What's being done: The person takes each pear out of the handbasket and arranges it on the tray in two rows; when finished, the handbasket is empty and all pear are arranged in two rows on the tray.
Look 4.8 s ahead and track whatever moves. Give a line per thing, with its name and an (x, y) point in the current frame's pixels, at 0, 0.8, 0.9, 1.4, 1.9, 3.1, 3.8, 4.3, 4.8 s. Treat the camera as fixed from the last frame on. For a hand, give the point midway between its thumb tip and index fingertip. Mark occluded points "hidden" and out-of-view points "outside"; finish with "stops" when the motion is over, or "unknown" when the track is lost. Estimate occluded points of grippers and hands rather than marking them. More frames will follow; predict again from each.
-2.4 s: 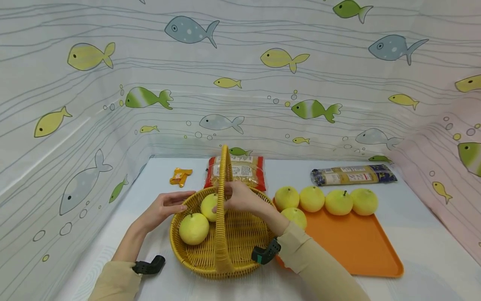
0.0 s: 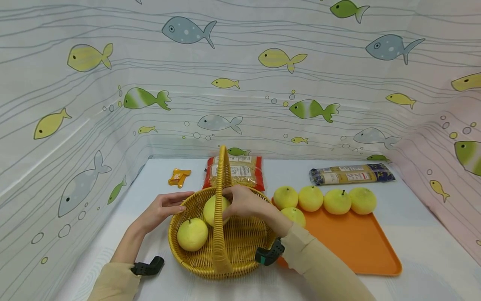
yellow pear: (217, 210) (232, 207) (234, 207) (242, 207) (258, 201) (286, 200) (300, 194) (310, 195) (314, 200)
right hand: (213, 211) (224, 206) (226, 206) (236, 205) (253, 199) (283, 197) (297, 192) (308, 192) (312, 198)

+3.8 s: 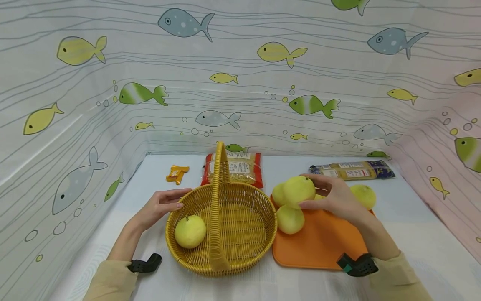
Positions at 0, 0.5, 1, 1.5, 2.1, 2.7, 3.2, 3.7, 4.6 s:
yellow pear: (299, 191) (310, 192) (313, 197) (315, 204) (319, 219) (319, 226) (319, 222) stops
right hand: (296, 189) (307, 190) (311, 196) (314, 203) (316, 216) (317, 224) (317, 222) stops

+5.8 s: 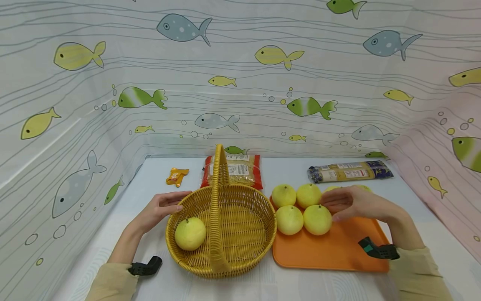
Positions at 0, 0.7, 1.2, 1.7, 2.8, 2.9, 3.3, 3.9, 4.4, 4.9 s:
right hand: (324, 209) (320, 195) (316, 193) (305, 193) (274, 204) (269, 206) (247, 214) (215, 222) (194, 225) (187, 225)

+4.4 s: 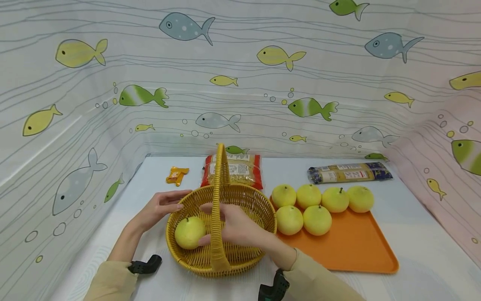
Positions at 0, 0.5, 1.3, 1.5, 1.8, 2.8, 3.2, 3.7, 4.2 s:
yellow pear: (190, 232) (190, 232) (190, 232) (191, 238) (192, 241) (194, 244) (194, 244) (196, 238) (198, 233)
right hand: (194, 224) (188, 224) (187, 228) (186, 232) (185, 238) (186, 243) (187, 243) (188, 237) (191, 231)

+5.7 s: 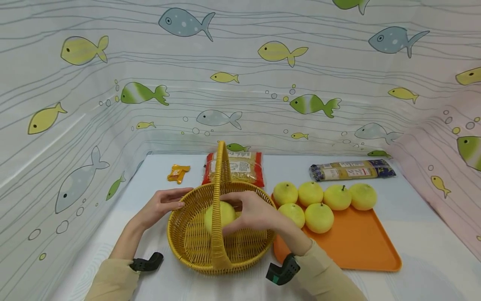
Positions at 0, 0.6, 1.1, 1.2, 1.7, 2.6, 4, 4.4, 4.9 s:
yellow pear: (219, 218) (230, 213) (239, 204) (241, 203) (246, 201) (255, 195) (279, 184) (290, 189) (304, 189)
right hand: (214, 217) (222, 212) (233, 202) (234, 201) unknown

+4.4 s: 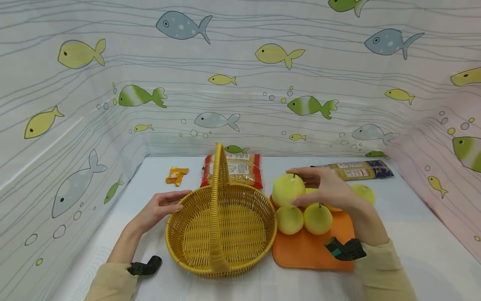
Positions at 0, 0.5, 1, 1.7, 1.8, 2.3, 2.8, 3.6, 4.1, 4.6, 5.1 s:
yellow pear: (289, 191) (302, 191) (310, 192) (324, 190) (327, 190) (337, 190) (342, 191) (357, 202) (352, 217) (350, 227) (352, 229)
right hand: (286, 187) (299, 187) (306, 189) (322, 186) (325, 186) (336, 186) (341, 188) (356, 200) (351, 213) (348, 225) (350, 226)

